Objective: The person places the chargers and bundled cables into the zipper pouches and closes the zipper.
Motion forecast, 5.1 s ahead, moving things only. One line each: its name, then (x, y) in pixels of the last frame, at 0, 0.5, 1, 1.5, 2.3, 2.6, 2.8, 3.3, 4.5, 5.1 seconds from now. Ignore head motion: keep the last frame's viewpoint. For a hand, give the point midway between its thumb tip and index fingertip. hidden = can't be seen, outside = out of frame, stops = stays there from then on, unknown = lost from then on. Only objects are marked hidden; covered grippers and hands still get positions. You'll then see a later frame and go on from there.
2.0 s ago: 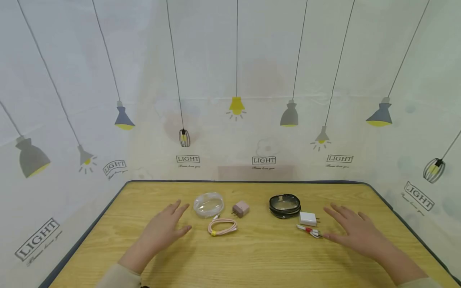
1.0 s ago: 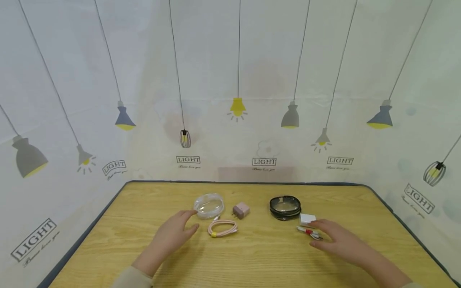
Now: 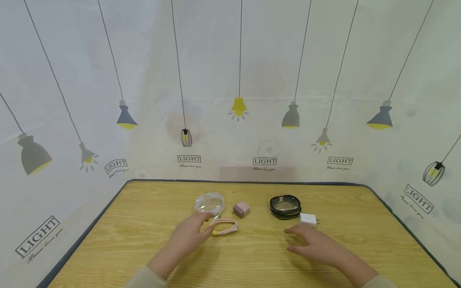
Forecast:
left hand: (216, 217) (217, 217) (207, 217) (204, 211) (206, 204) (207, 203) (208, 203) (207, 200) (207, 199) (215, 199)
right hand: (283, 234) (272, 232) (257, 231) (243, 226) (233, 218) (232, 217) (230, 217) (227, 214) (224, 200) (223, 202)

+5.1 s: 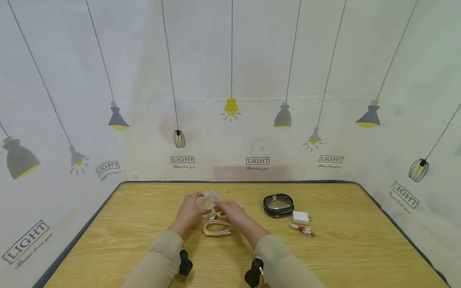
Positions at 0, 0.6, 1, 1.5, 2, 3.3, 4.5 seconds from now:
clear zipper pouch with white trim: (208, 202) (207, 207) (206, 210) stops
left hand: (209, 199) (205, 199) (202, 199) (199, 199) (189, 208) (197, 206) (197, 206)
right hand: (217, 202) (218, 202) (215, 200) (207, 203) (206, 205) (210, 205) (227, 227)

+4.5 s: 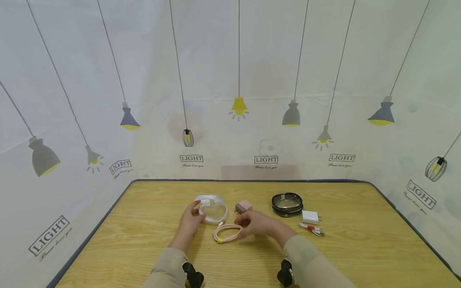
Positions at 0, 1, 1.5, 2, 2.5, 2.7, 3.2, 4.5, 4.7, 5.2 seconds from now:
coiled pink cable with yellow tie: (228, 234) (228, 233) (229, 232) (225, 224) (221, 218) stops
left hand: (205, 204) (204, 205) (203, 207) (204, 207) (204, 208) (204, 208) (204, 208) (208, 210) stops
right hand: (236, 225) (236, 227) (236, 225) (233, 217) (229, 212) (229, 210) (229, 207) (227, 211) (228, 211) (231, 213)

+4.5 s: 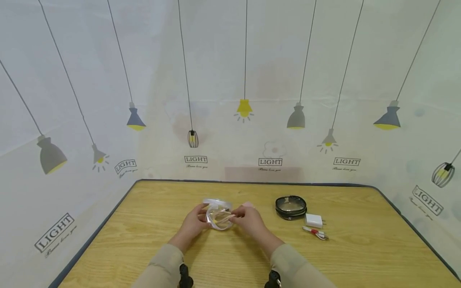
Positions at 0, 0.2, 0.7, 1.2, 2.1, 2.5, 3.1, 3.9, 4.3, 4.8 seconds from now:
right hand: (231, 212) (232, 212) (234, 214) (233, 214) (233, 216) (233, 212) (234, 210) (252, 203) stops

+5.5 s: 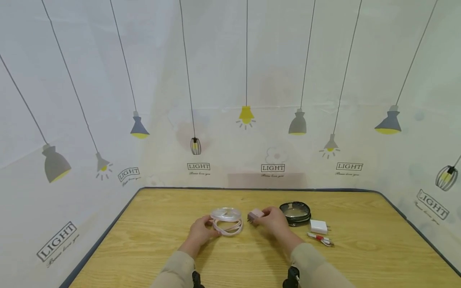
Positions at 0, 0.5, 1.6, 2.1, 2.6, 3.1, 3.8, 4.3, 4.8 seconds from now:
pink charger plug: (256, 216) (254, 218) (232, 235) (228, 231) (230, 223) (233, 219) stops
left hand: (219, 221) (219, 222) (219, 221) (219, 221) (220, 221) (221, 223) (216, 212) (221, 211) (221, 211)
right hand: (258, 213) (256, 216) (235, 231) (231, 227) (232, 217) stops

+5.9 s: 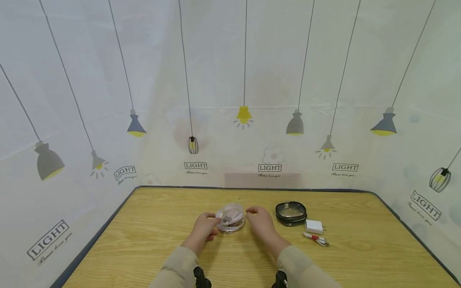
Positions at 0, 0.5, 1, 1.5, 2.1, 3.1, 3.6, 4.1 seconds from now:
clear zipper pouch with white trim: (230, 218) (230, 219) (231, 223) (232, 231) (230, 237) (230, 236) (233, 238) (236, 241)
pink charger plug: (232, 216) (231, 217) (232, 221) (233, 229) (230, 235) (230, 236) (233, 237) (236, 240)
left hand: (219, 214) (219, 215) (221, 216) (223, 221) (222, 226) (223, 225) (223, 228) (224, 236)
right hand: (247, 209) (239, 208) (239, 219) (239, 227) (237, 235) (236, 237) (238, 242) (242, 243)

